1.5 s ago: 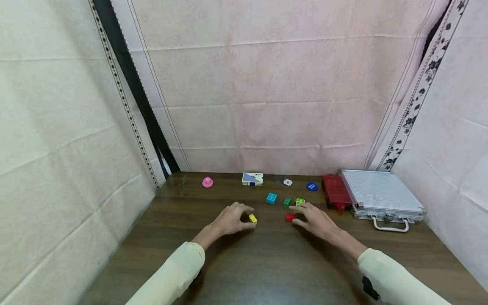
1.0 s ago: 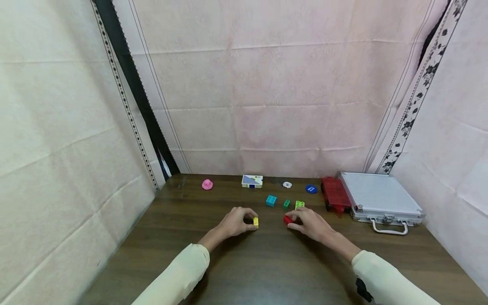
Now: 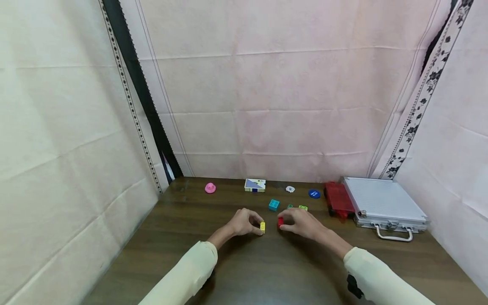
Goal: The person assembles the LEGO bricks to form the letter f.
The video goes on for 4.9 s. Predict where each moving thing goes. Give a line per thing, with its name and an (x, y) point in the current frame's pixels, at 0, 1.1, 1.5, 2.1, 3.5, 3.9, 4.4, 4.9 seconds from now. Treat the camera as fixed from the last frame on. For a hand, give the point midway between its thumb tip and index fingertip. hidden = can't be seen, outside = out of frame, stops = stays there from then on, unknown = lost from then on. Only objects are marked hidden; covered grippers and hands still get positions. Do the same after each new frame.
small red LEGO brick: (281, 222) (265, 220) stops
right hand: (278, 222) (261, 222) (260, 223) (260, 223) (293, 209) (297, 213) stops

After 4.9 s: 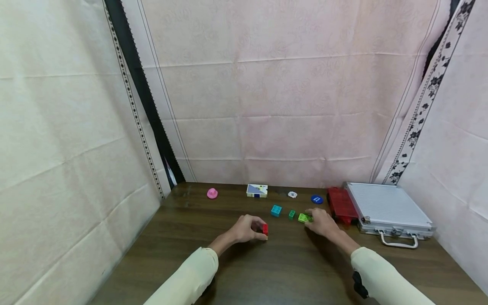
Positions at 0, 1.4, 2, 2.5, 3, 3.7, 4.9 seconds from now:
long lime green LEGO brick: (305, 219) (282, 219) (268, 226) stops
right hand: (304, 218) (276, 221) (263, 227) (262, 227) (261, 227) (261, 227) (280, 215)

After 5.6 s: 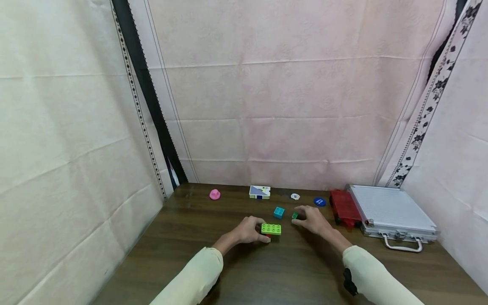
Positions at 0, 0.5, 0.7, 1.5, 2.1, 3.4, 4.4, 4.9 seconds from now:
small dark green LEGO brick: (294, 216) (295, 216) (293, 216) (274, 221) (269, 225) stops
right hand: (292, 215) (293, 216) (291, 215) (271, 222) (266, 225) (266, 225) (279, 215) (281, 213)

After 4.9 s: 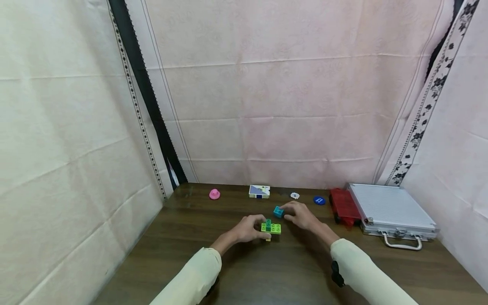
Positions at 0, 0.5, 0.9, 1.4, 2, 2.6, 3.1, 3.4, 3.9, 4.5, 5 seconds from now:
teal square LEGO brick: (278, 212) (282, 214) (284, 215) (288, 219) (291, 217) (281, 213) (274, 218) stops
right hand: (281, 213) (283, 217) (282, 213) (282, 218) (285, 217) (275, 214) (268, 219) (267, 220) (266, 221) (267, 221) (270, 222)

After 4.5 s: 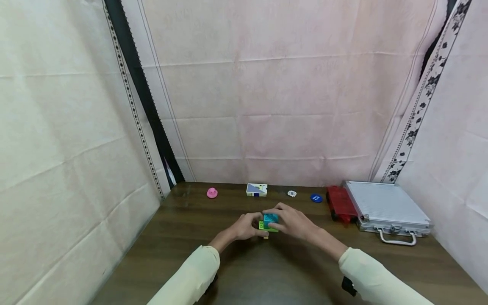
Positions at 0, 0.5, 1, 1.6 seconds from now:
long lime green LEGO brick: (267, 227) (268, 226) (278, 224) (279, 219)
teal square LEGO brick: (271, 219) (271, 218) (280, 213) (280, 210)
left hand: (266, 229) (266, 229) (273, 218) (274, 215)
right hand: (265, 219) (268, 220) (278, 212) (281, 212)

